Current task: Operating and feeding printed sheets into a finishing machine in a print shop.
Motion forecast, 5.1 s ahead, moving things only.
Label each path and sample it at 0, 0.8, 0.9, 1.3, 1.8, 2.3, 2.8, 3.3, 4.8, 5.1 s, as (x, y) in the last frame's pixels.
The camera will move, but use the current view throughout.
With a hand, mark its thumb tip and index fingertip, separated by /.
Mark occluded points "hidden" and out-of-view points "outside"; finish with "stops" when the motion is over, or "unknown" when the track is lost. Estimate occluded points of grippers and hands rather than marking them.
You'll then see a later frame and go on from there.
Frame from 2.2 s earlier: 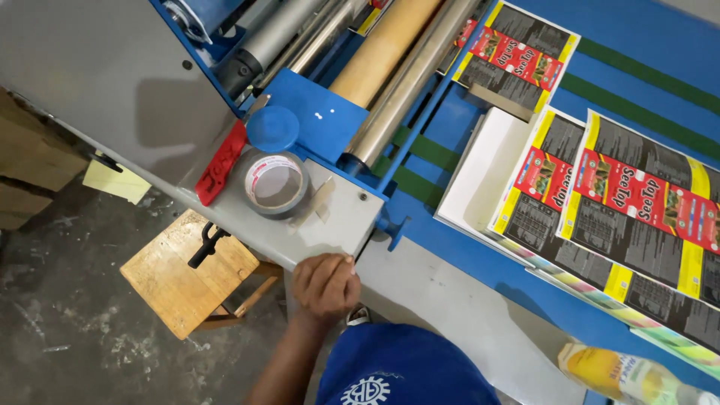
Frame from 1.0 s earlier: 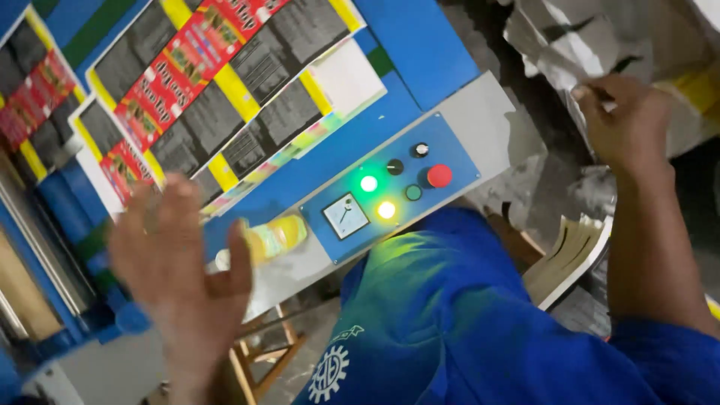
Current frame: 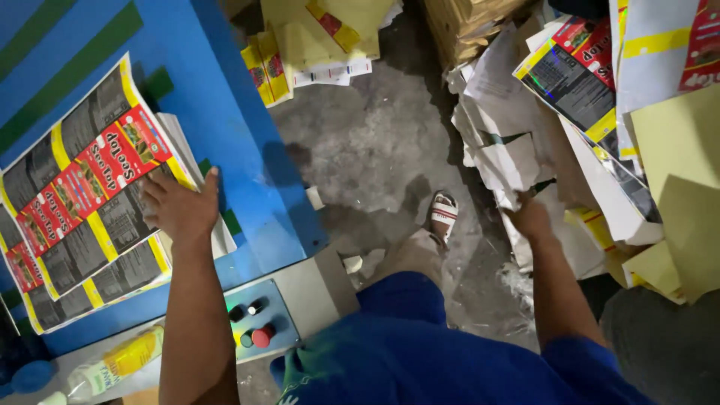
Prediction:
red, black and yellow SeeTop printed sheet: (84, 186) (95, 188) (85, 187) (127, 133) (69, 74) (69, 107) (55, 123) (52, 123) (60, 132) (59, 139)
small black and silver control knob: (255, 307) (255, 307) (255, 307) (255, 307) (255, 307) (255, 307) (255, 307) (255, 307) (255, 307) (271, 304)
left hand: (216, 172)/(150, 170) (164, 206)/(161, 202) (162, 215)/(155, 206) (187, 189)/(153, 173) (196, 283)/(179, 299) (284, 286)/(287, 302) (289, 284)/(294, 298) (284, 295)/(292, 304) (290, 293)/(292, 299) (263, 298)/(270, 308)
right hand: (501, 207)/(517, 186) (453, 163)/(455, 147) (402, 142)/(399, 127) (166, 47)/(166, 54) (75, 2)/outside (48, 20)/(49, 24) (49, 43)/(51, 47) (37, 21)/(48, 30) (61, 28)/(72, 36) (64, 40)/(81, 51)

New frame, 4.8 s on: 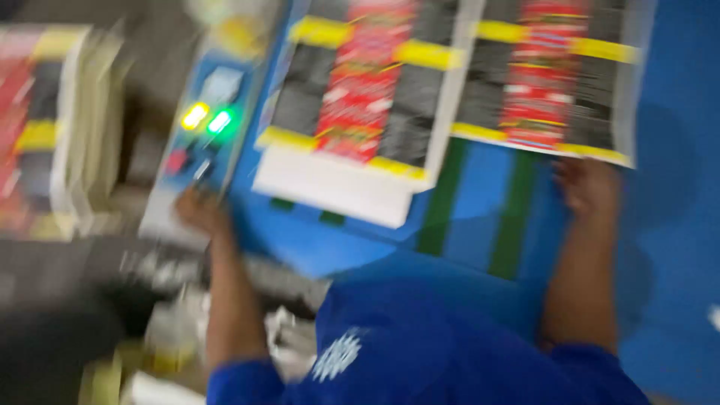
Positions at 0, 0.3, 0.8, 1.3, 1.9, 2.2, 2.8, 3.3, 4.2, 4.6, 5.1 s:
red, black and yellow SeeTop printed sheet: (546, 39) (535, 33) (560, 26) (569, 21) (574, 16) (577, 11) (578, 3) outside outside outside outside
left hand: (196, 195)/(191, 192) (199, 178)/(184, 181) (211, 167)/(199, 175) (209, 171)/(199, 176) stops
right hand: (583, 157)/(572, 157) (581, 143)/(562, 147) (557, 153)/(575, 140) (526, 142)/(550, 122) (528, 138)/(553, 116) (529, 134)/(553, 113) (529, 127)/(553, 105) (530, 122)/(555, 101) (524, 121)/(553, 96) (519, 131)/(546, 107) (517, 149)/(544, 125)

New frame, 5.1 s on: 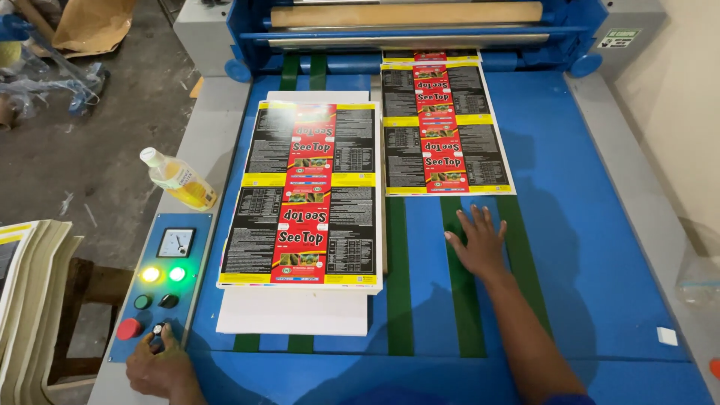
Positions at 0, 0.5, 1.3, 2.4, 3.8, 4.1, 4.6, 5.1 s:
red, black and yellow SeeTop printed sheet: (308, 180) (308, 180) (308, 180) (311, 190) (461, 234) (467, 256) (455, 255) (452, 243)
left hand: (168, 332)/(157, 342) (169, 331)/(157, 340) (266, 301)/(249, 283) (280, 286)/(287, 277) (294, 299)/(286, 266) stops
right hand: (447, 236)/(460, 212) (445, 249)/(458, 224) (435, 313)/(439, 289) (372, 340)/(375, 316) (530, 353)/(532, 343) (544, 372)/(546, 362) (531, 367)/(526, 365) (521, 345)/(517, 344)

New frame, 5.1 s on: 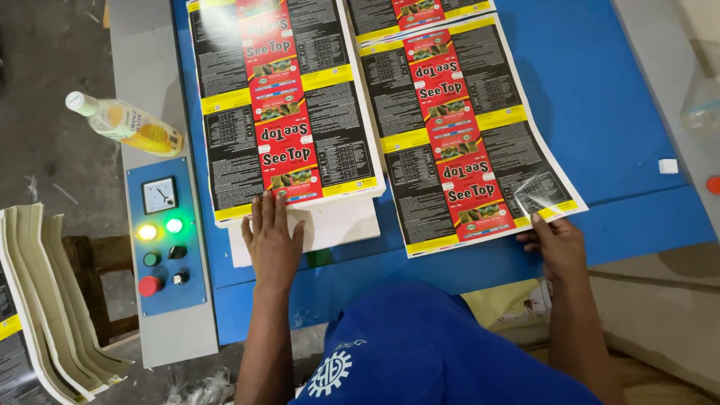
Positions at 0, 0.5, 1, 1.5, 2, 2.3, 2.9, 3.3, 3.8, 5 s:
red, black and yellow SeeTop printed sheet: (452, 130) (450, 123) (451, 121) (450, 117) (439, 113) (439, 113) (439, 113) (439, 113) (434, 107) (440, 90)
left hand: (300, 223)/(278, 195) (299, 224)/(277, 195) (297, 224)/(277, 196) (296, 224)/(276, 196) (297, 231)/(267, 196) (279, 223)/(263, 203) (267, 216)/(266, 213) (268, 211)/(267, 208) (265, 208)/(267, 208) (272, 207)/(270, 205)
right hand: (535, 217)/(530, 216) (532, 209)/(526, 211) (538, 207)/(529, 215) (533, 218)/(524, 225) (521, 251)/(520, 244) (498, 280)/(505, 267) (465, 305)/(485, 267) (462, 301)/(478, 265) (451, 200)/(471, 169) (447, 184)/(461, 158)

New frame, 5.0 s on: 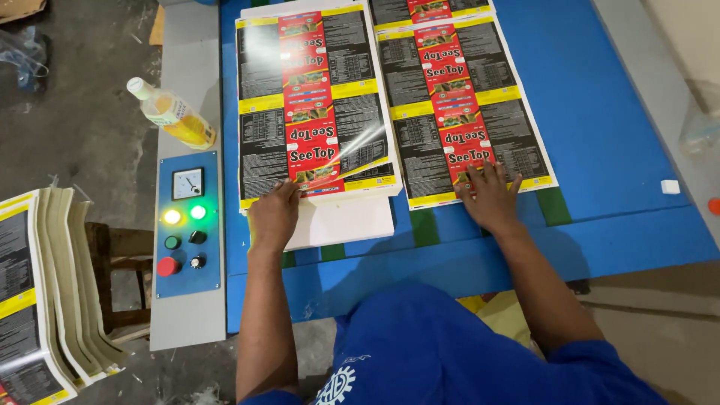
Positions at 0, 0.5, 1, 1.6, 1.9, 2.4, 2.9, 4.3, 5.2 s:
red, black and yellow SeeTop printed sheet: (454, 102) (455, 100) (453, 92) (451, 84) (448, 74) stops
red, black and yellow SeeTop printed sheet: (307, 97) (308, 95) (306, 94) (305, 93) (306, 90) (310, 93) (346, 123) (381, 145) (391, 148)
small black and silver control knob: (198, 262) (198, 262) (198, 262) (198, 262) (198, 262) (198, 262) (198, 262) (190, 266) (184, 267)
left hand: (297, 191)/(295, 190) (298, 190)/(295, 186) (297, 188)/(293, 185) (297, 192)/(294, 183) (298, 188)/(294, 180) (292, 180)/(294, 180) (351, 231)/(352, 221) (186, 269)/(172, 274) (193, 259)/(178, 265)
right hand: (458, 188)/(471, 166) (460, 187)/(475, 164) (464, 191)/(477, 168) (463, 199)/(476, 177) (457, 207)/(469, 184) (464, 213)/(470, 215) (449, 210)/(437, 202) (492, 212)/(487, 213) (497, 220)/(493, 221)

